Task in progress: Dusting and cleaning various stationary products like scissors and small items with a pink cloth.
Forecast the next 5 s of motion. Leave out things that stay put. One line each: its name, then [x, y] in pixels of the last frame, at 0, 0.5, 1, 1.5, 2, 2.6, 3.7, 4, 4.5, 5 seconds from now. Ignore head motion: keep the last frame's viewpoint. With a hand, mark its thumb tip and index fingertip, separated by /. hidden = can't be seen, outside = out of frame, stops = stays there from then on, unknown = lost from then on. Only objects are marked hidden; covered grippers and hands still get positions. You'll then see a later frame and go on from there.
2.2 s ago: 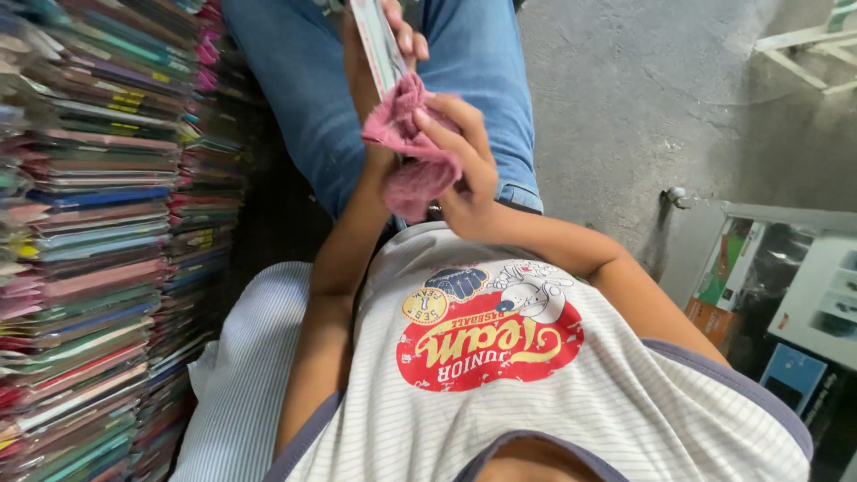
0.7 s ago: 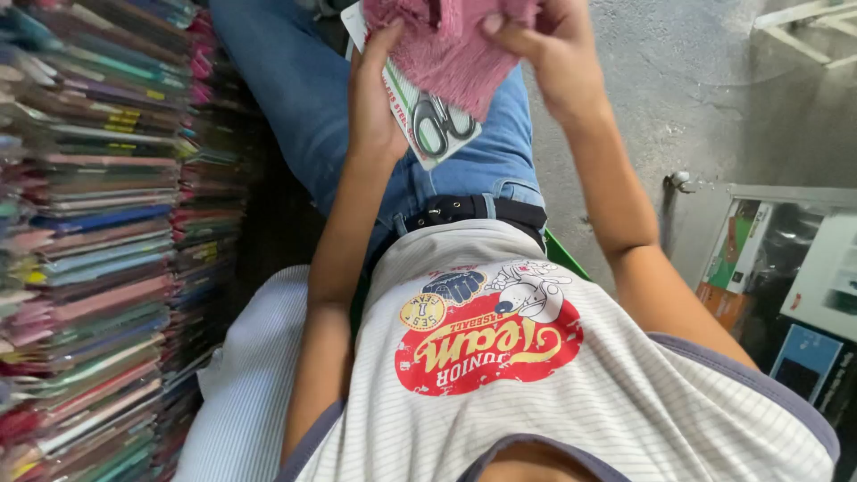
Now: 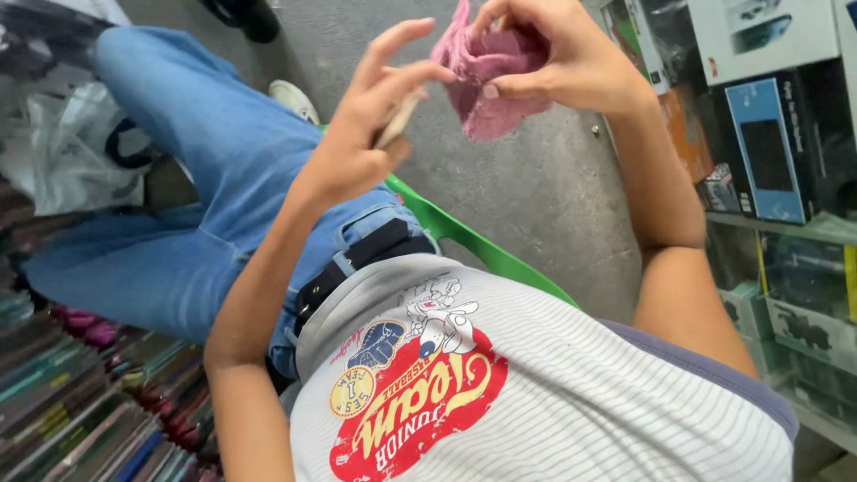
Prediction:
pink cloth: [490, 76] [520, 90] [525, 103] [443, 2] [449, 166] [463, 174] [318, 193] [232, 204] [292, 155] [279, 194]
scissors in white card pack: [399, 118] [458, 118] [454, 134] [248, 14] [335, 141] [322, 142] [255, 180] [270, 201] [296, 237] [312, 242]
left hand: [385, 141]/[428, 73] [446, 144]/[495, 101] [438, 157]/[487, 124] [359, 31]/outside [407, 141]/[398, 116] [400, 161]/[394, 154] [164, 169]/[217, 129] [200, 193]/[180, 149] [207, 198]/[263, 162] [213, 169]/[247, 135]
right hand: [500, 89]/[490, 37] [523, 86]/[530, 72] [525, 91]/[520, 72] outside/[594, 2] [488, 128]/[469, 120] [499, 128]/[488, 128] unknown

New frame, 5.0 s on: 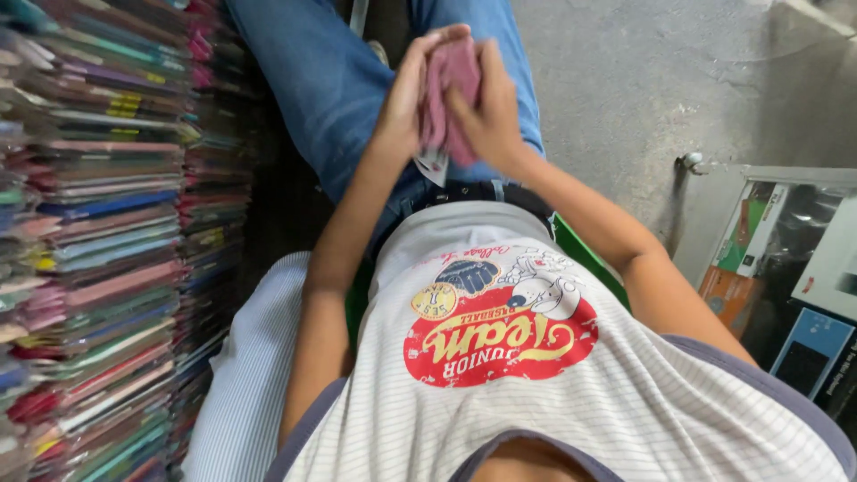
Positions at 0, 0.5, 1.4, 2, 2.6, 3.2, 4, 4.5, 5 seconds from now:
pink cloth: [450, 94] [468, 62] [485, 69] [482, 117] [495, 68] [526, 42] [552, 69] [530, 110] [517, 94]
scissors in white card pack: [430, 154] [404, 134] [433, 49] [433, 56] [455, 92] [472, 48] [490, 78] [517, 54] [447, 51]
left hand: [414, 35]/[457, 32] [434, 122]/[418, 101] [408, 97]/[455, 49] [426, 155]/[464, 49] [452, 124]/[464, 51] [459, 89]/[471, 33] [485, 95]/[472, 37] [475, 101]/[499, 64] [404, 67]/[410, 46]
right hand: [452, 86]/[464, 59] [490, 24]/outside [457, 88]/[475, 52] [439, 148]/[486, 100] [482, 67]/[497, 40] [501, 59]/[509, 21] [506, 74]/[528, 47] [484, 102]/[546, 85] [505, 86]/[536, 45]

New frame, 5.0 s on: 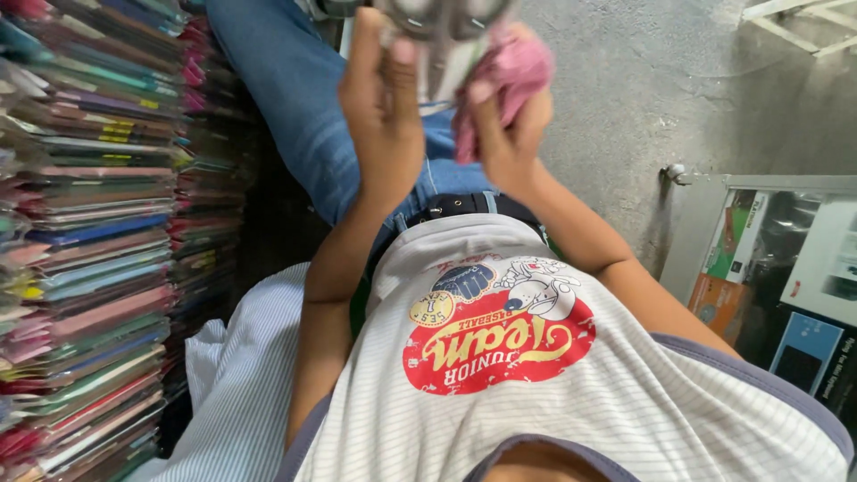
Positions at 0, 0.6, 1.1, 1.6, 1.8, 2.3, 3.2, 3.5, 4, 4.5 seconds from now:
pink cloth: [509, 80] [449, 145] [458, 147] [473, 114] [486, 102] [463, 138] [456, 130] [506, 36] [481, 62] [471, 113]
scissors in white card pack: [442, 33] [429, 54] [433, 48] [461, 35] [468, 30] [440, 45] [421, 43] [472, 96] [444, 45] [444, 47]
left hand: [400, 49]/[404, 29] [399, 59]/outside [422, 90]/[431, 27] [417, 80]/[446, 27] [443, 87]/[452, 10] [424, 69]/[437, 16] [414, 61]/outside [474, 109]/[453, 12] [443, 74]/[438, 5] [439, 94]/[452, 24]
right hand: [497, 73]/[527, 32] [440, 139]/[449, 91] [472, 154]/[469, 108] [470, 110]/[482, 78] [470, 104]/[493, 76] [451, 131]/[466, 112] [457, 116]/[467, 93] [488, 47]/[507, 21] [467, 76]/[491, 33] [463, 95]/[474, 59]

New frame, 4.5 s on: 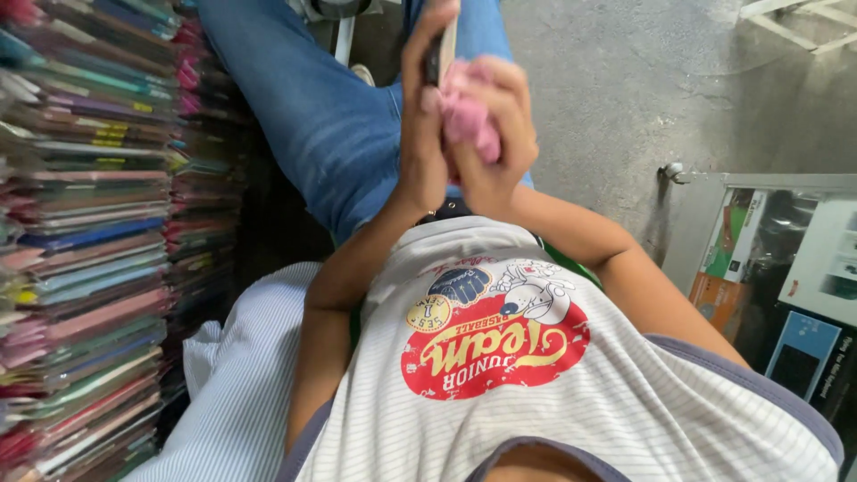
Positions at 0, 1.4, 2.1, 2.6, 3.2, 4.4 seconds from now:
pink cloth: [469, 120] [444, 76] [418, 111] [453, 108] [519, 51] [503, 60]
scissors in white card pack: [442, 56] [411, 76] [392, 53] [432, 40] [472, 79] [476, 54]
left hand: [437, 103]/[449, 33] [378, 89]/[405, 31] [370, 64]/[386, 30] [397, 41]/[429, 19] [463, 61]/[489, 12] [462, 84]/[466, 17]
right hand: [461, 103]/[471, 68] [429, 99]/[446, 64] [418, 118]/[425, 89] [442, 127]/[445, 109] [497, 63]/[512, 43] [483, 72]/[493, 70]

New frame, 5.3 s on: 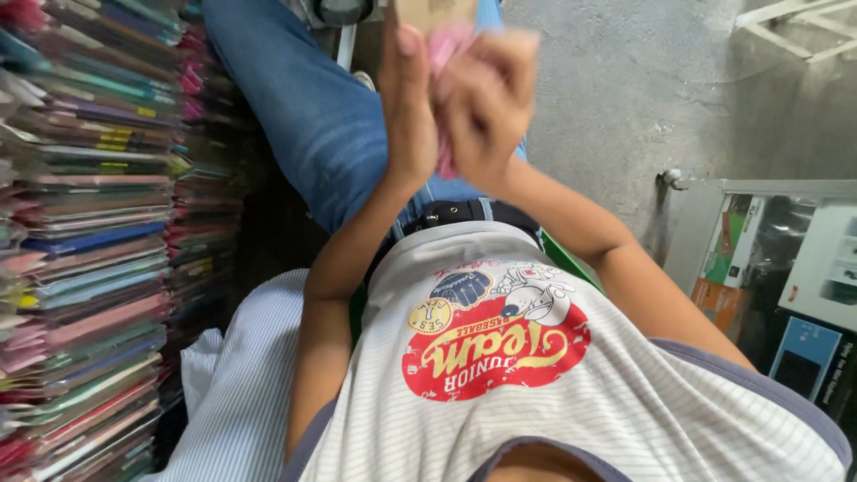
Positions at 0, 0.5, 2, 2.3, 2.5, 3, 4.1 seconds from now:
pink cloth: [450, 67] [492, 96] [480, 116] [476, 16] outside outside outside
scissors in white card pack: [435, 19] [442, 71] [358, 80] outside outside outside hidden
left hand: [402, 41]/outside [444, 65]/[425, 22] [375, 79]/[373, 59] unknown
right hand: [464, 63]/[470, 50] [514, 3]/[509, 1] [409, 85]/[408, 77] outside outside outside outside

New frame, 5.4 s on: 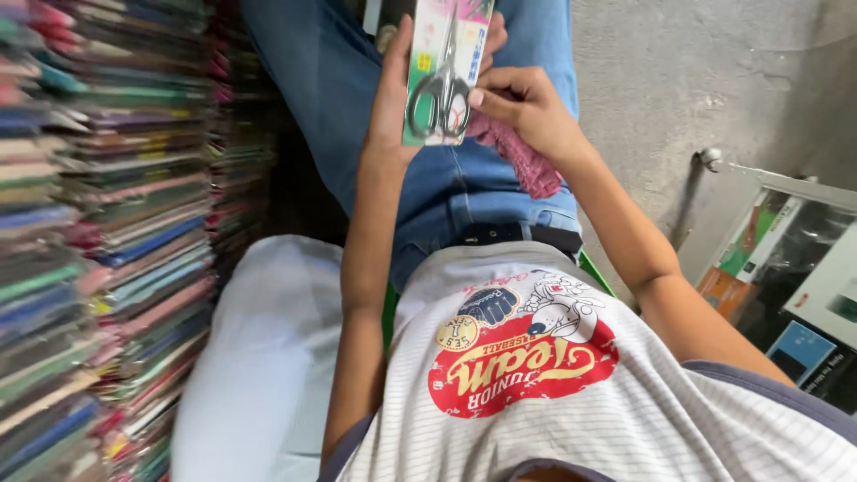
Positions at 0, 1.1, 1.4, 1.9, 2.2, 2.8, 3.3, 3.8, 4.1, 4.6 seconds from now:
pink cloth: [520, 154] [423, 231] [443, 196] [434, 245] [452, 208] [471, 170] [460, 179] [479, 145] [501, 147] [489, 158]
scissors in green and pink card pack: [446, 70] [412, 119] [429, 174] [411, 170] [424, 144] [452, 140] [440, 114] [454, 135] [475, 133] [466, 123]
left hand: [397, 23]/[470, 10] [380, 165]/[427, 138] [416, 233]/[417, 124] [369, 206]/[426, 131] [433, 206]/[445, 123] [431, 142]/[454, 104] [435, 133]/[450, 80] [454, 142]/[468, 92] [453, 139]/[457, 96] [478, 139]/[486, 93]
right hand: [471, 95]/[465, 102] [438, 236]/[431, 235] [454, 210]/[456, 197] [441, 244]/[442, 245] [456, 191]/[461, 186] [468, 136]/[474, 132] [482, 129]/[489, 117] [494, 153]/[516, 93] [500, 124]/[520, 75] [498, 185]/[523, 116]

